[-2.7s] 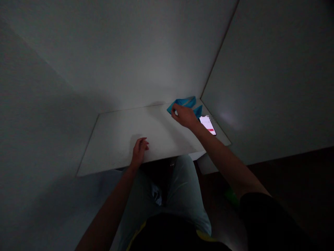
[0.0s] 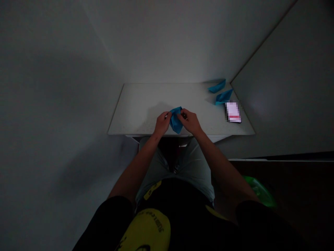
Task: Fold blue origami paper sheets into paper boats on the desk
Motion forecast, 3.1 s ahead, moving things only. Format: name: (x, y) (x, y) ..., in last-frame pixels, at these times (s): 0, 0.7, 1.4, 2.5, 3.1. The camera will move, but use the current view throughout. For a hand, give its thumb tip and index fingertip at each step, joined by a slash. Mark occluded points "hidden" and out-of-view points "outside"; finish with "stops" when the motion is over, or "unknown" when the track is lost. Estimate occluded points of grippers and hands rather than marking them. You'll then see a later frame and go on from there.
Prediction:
blue paper boat: (176, 120) (178, 119) (182, 117) (180, 115) (175, 119)
left hand: (172, 111)/(173, 116) (175, 119)/(175, 110) (179, 118)/(173, 108) (181, 122)/(178, 110) (170, 114)/(175, 115)
right hand: (176, 114)/(179, 117) (178, 112)/(181, 117) (182, 110)/(184, 115) (187, 109)/(188, 114) (176, 124)/(176, 119)

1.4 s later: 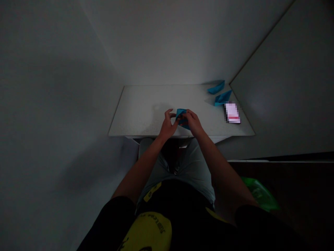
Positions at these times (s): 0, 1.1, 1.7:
blue paper boat: (182, 118) (180, 116) (175, 121)
left hand: (179, 119)/(173, 109) (180, 123)/(177, 111) (170, 115)/(174, 116)
right hand: (181, 111)/(183, 116) (187, 110)/(188, 115) (176, 125)/(176, 120)

